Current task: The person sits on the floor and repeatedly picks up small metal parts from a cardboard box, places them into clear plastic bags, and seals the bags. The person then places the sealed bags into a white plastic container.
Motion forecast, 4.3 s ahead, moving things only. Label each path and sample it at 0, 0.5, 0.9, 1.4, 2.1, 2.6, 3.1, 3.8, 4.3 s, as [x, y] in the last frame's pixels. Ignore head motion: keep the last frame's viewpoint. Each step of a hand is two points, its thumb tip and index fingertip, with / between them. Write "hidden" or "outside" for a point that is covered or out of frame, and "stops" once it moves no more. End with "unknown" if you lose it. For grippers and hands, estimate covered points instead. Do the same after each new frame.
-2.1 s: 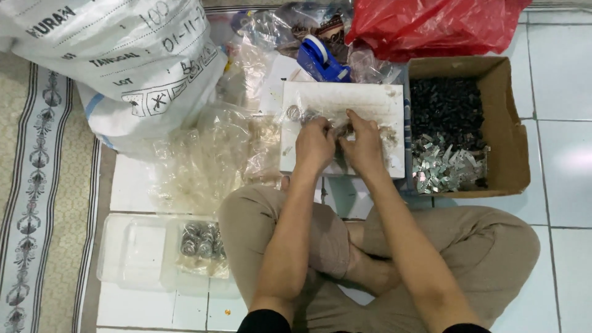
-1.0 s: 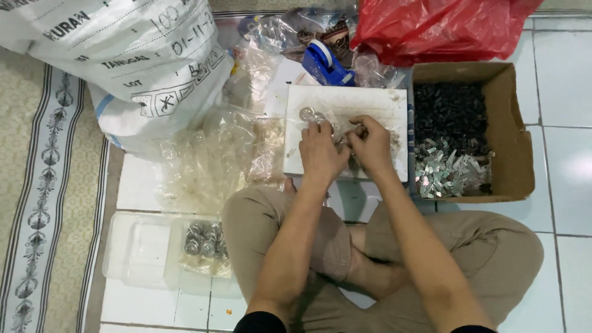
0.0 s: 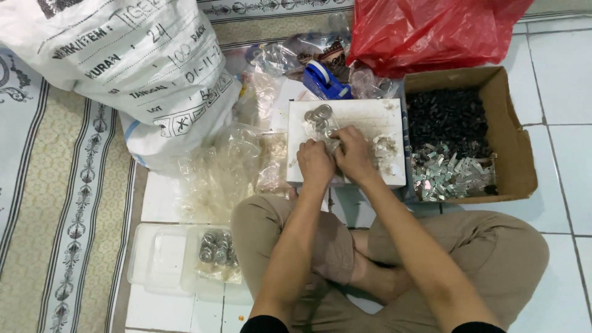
clear plastic bag of metal rings: [324, 128] [332, 134] [331, 133] [327, 137] [326, 143] [322, 140] [327, 132] stops
left hand: [324, 153]/[324, 154] [331, 147]/[326, 123] [339, 171]/[332, 154] [326, 172]/[327, 172] [330, 183]/[325, 170] [321, 178]/[315, 169] [332, 140]/[329, 120] [328, 173]/[331, 166] [329, 180]/[332, 172]
right hand: [340, 147]/[331, 138] [356, 169]/[346, 152] [350, 139]/[337, 122] [318, 148]/[310, 130] [310, 162]/[310, 131] [309, 163]/[309, 127] [337, 179]/[338, 175] [342, 166]/[337, 153] [349, 188]/[345, 168]

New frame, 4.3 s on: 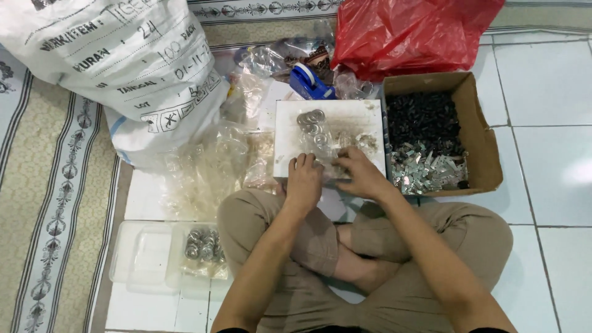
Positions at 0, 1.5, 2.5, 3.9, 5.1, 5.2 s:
left hand: [317, 178]/[320, 170] [317, 170]/[319, 161] [333, 165]/[329, 147] [342, 171]/[332, 145] stops
right hand: [336, 184]/[332, 166] [336, 170]/[331, 147] [338, 134]/[337, 125] [333, 99]/[344, 79] [343, 110]/[352, 86] [338, 127]/[345, 103]

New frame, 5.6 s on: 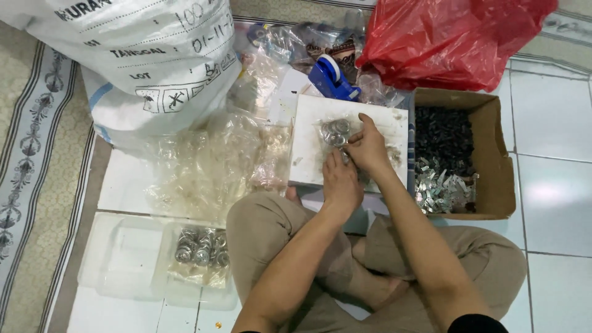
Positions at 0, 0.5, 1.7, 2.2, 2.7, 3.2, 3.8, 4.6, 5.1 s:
clear plastic bag of metal rings: [336, 135] [337, 136] [350, 151] [350, 156] [347, 156] [343, 152] [202, 238] [185, 248] [181, 234]
left hand: [358, 184]/[349, 162] [356, 184]/[350, 168] [331, 144]/[335, 142] [337, 154]/[322, 135] [345, 160]/[319, 138] [328, 163]/[319, 143] [170, 289]/[139, 281] [217, 285]/[186, 265] [208, 270]/[178, 258]
right hand: [345, 148]/[362, 116] [346, 149]/[363, 120] [367, 152]/[369, 142] [372, 147]/[382, 130] [370, 162]/[378, 143] [358, 149]/[358, 147] [192, 230]/[197, 230] [179, 279]/[174, 271] [340, 219]/[349, 223]

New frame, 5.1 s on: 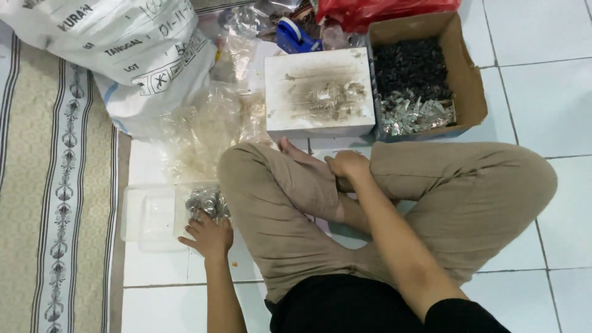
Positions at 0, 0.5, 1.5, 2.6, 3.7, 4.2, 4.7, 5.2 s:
small bunch of flat silver metal strips: hidden hidden hidden hidden hidden [437, 97] [435, 90] [338, 84]
left hand: [224, 220]/[199, 214] [222, 216]/[199, 212] [232, 185]/[221, 176] [303, 165]/[302, 154] [426, 109]/[429, 102] [433, 98]/[438, 96] [430, 95]/[428, 89] [335, 80]/[330, 72]
right hand: [328, 157]/[340, 163] [343, 175]/[356, 190] [326, 191]/[340, 188] [441, 103]/[439, 85] [440, 113]/[433, 108] [438, 103]/[436, 104] [440, 92]/[438, 94] [342, 84]/[342, 84]

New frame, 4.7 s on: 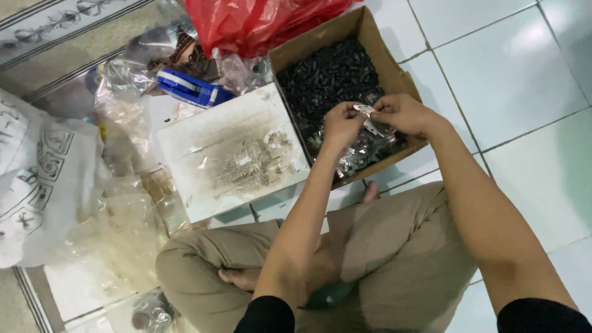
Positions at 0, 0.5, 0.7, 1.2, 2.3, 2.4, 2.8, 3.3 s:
small bunch of flat silver metal strips: [368, 115] [254, 145] [240, 148] [241, 147] [243, 153] stops
left hand: [365, 115]/[361, 106] [248, 141]/[240, 131] [234, 146]/[228, 135] [253, 158]/[244, 132] [344, 128]/[347, 126] [345, 127]/[347, 126] [354, 129]/[356, 126] [360, 127]/[361, 124]
right hand: [373, 116]/[373, 115] [261, 137]/[262, 134] [249, 142]/[250, 138] [256, 143]/[258, 134] [373, 148]/[375, 126] [374, 142]/[375, 126] [387, 137]/[384, 133] [386, 127]/[390, 126]

